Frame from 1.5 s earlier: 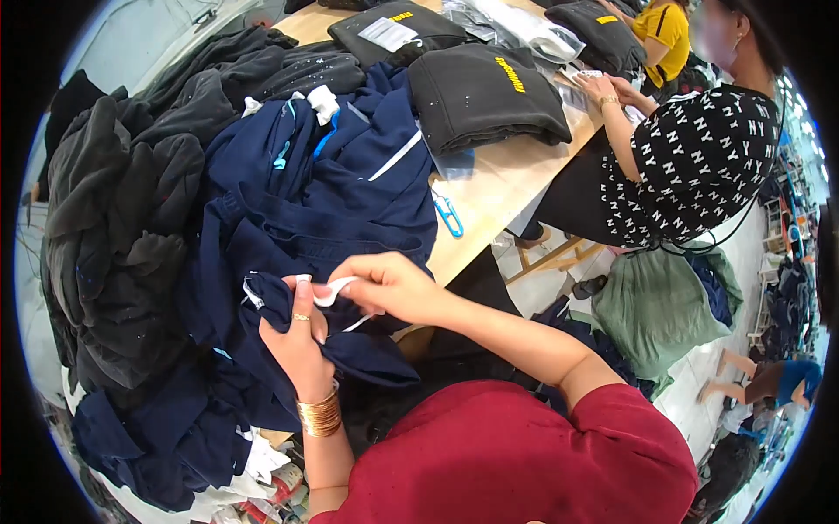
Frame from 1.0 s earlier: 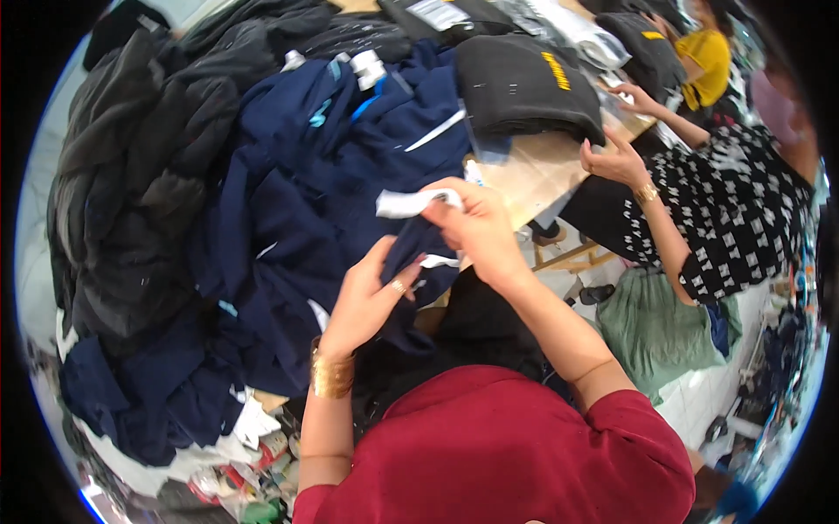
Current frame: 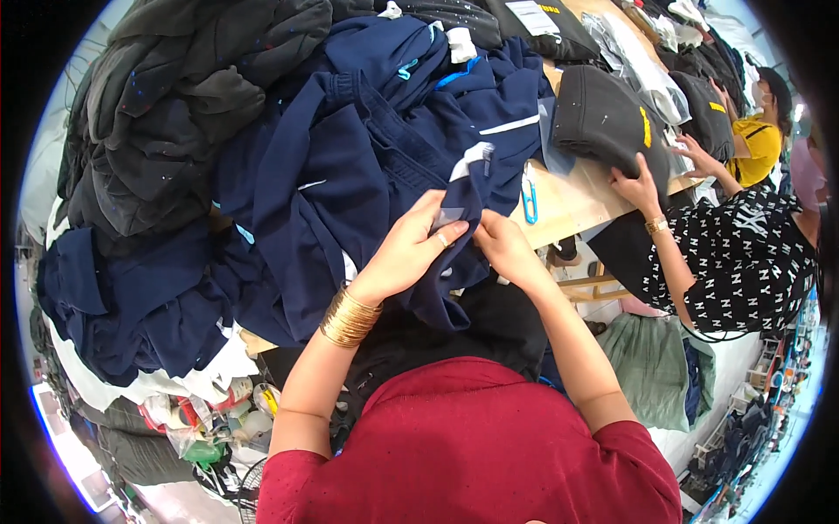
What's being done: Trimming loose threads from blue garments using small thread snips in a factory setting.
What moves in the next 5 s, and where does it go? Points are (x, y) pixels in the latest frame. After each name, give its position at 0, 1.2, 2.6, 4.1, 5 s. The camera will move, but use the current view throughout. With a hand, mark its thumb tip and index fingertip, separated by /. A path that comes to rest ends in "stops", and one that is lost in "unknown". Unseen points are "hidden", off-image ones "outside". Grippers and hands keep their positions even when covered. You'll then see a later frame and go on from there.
navy blue garment with waistband: (413, 196) (434, 208) (417, 180) (414, 226) (411, 201)
white fabric strip: (472, 160) (468, 279) (456, 210) (464, 229) (455, 231)
left hand: (463, 223)/(468, 210) (458, 272)/(490, 234) (452, 202)/(441, 202) (461, 201)/(437, 203) (449, 237)/(450, 243)
right hand: (469, 223)/(471, 228) (463, 291)/(460, 251) (470, 248)/(479, 246) (469, 220)/(477, 219) (469, 208)/(483, 180)

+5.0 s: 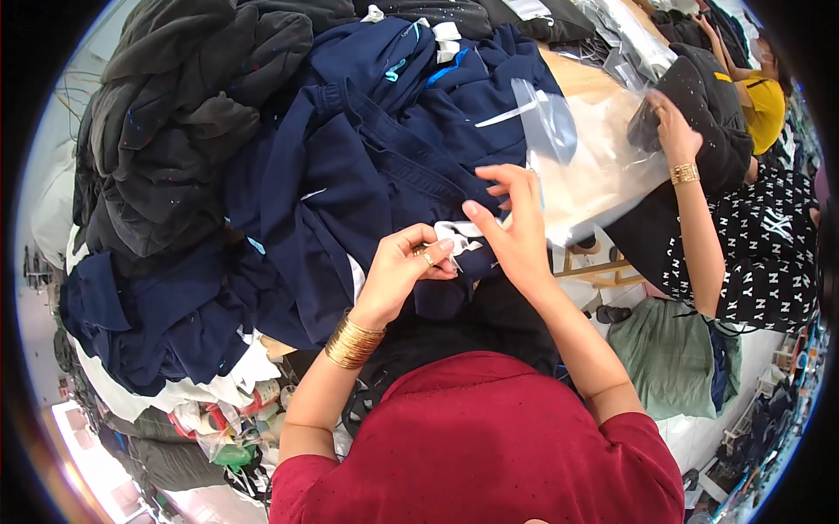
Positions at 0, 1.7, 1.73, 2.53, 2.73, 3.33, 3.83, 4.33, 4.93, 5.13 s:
navy blue garment with waistband: (406, 210) (421, 206) (422, 206) (417, 210) (423, 214) (383, 216) (368, 199) (387, 193) (391, 201) (395, 198)
white fabric strip: (454, 236) (471, 254) (471, 253) (473, 218) (475, 219) (435, 249) (388, 270) (393, 277) (419, 273) (415, 264)
left hand: (448, 243)/(450, 248) (457, 245)/(454, 244) (458, 245)/(455, 244) (452, 238)/(446, 247) (444, 251)/(432, 260) (419, 247)/(433, 255) (394, 284)/(408, 295) (395, 287)/(401, 291) (407, 273)/(420, 273) (408, 264)/(421, 262)
right hand: (466, 213)/(478, 182) (478, 240)/(475, 246) (480, 240)/(476, 246) (502, 180)/(501, 202) (536, 157)/(528, 177) (459, 236)/(463, 253) (371, 253)/(381, 249) (414, 291)/(413, 281) (431, 259)/(428, 250) (427, 272)/(421, 249)

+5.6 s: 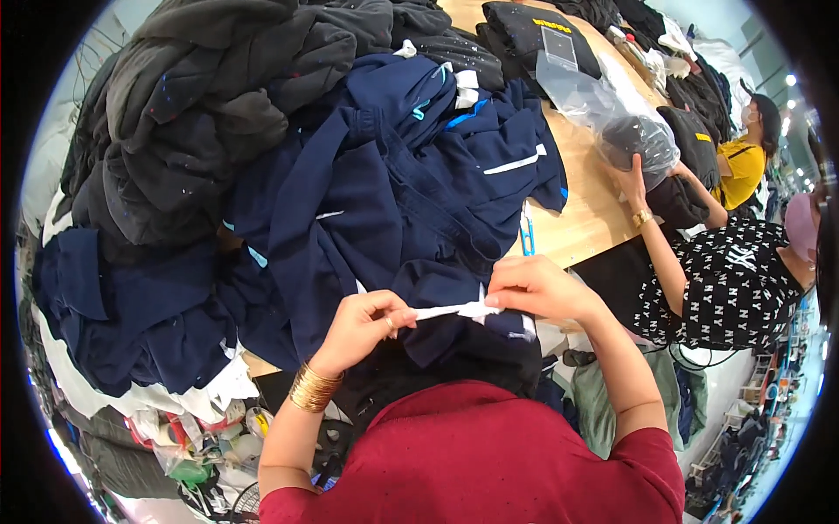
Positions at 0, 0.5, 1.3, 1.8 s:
navy blue garment with waistband: (426, 255) (421, 252) (419, 260) (459, 293)
white fabric strip: (461, 310) (447, 309) (444, 303) (505, 320)
left hand: (417, 313)/(416, 320) (410, 298)/(417, 305) (396, 331)/(399, 335) (445, 334)/(446, 301)
right hand: (484, 306)/(489, 302) (467, 317)/(466, 312) (475, 289)/(480, 286) (500, 337)/(500, 305)

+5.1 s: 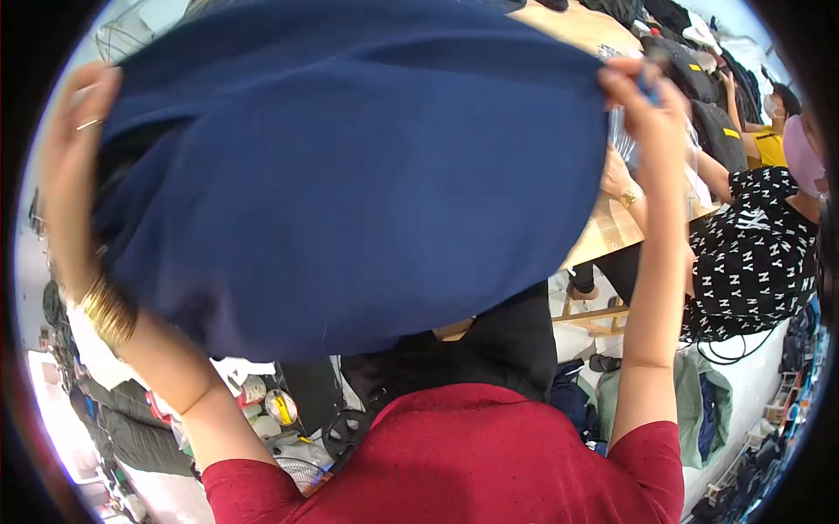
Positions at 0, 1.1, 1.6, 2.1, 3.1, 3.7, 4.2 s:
blue thread snips: (649, 81) (397, 202) (397, 204) (377, 197) (433, 173) (363, 214) (383, 233)
navy blue garment with white stripe: (354, 183) (375, 249) (370, 250) (371, 251) (366, 252) (348, 258) (368, 245)
right hand: (609, 79)/(607, 71) (405, 209)/(397, 200) (411, 222)/(411, 201) (392, 216)/(409, 207) (453, 194)/(466, 188) (386, 221)/(383, 210) (400, 246)/(395, 230)

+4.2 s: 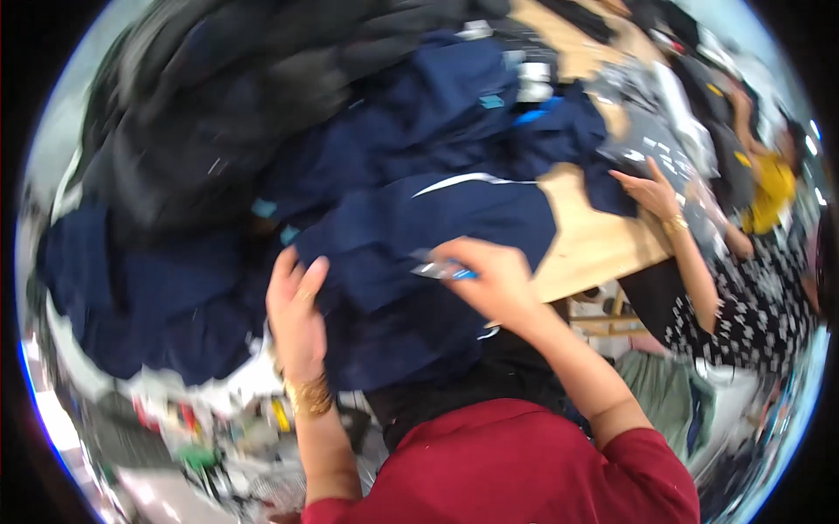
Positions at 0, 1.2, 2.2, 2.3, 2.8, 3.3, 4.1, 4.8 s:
blue thread snips: (446, 271) (532, 236) stops
navy blue garment with white stripe: (406, 269) (436, 261) stops
left hand: (323, 262)/(309, 243) (303, 251)/(298, 238) stops
right hand: (446, 272)/(440, 253) (536, 239)/(540, 232) stops

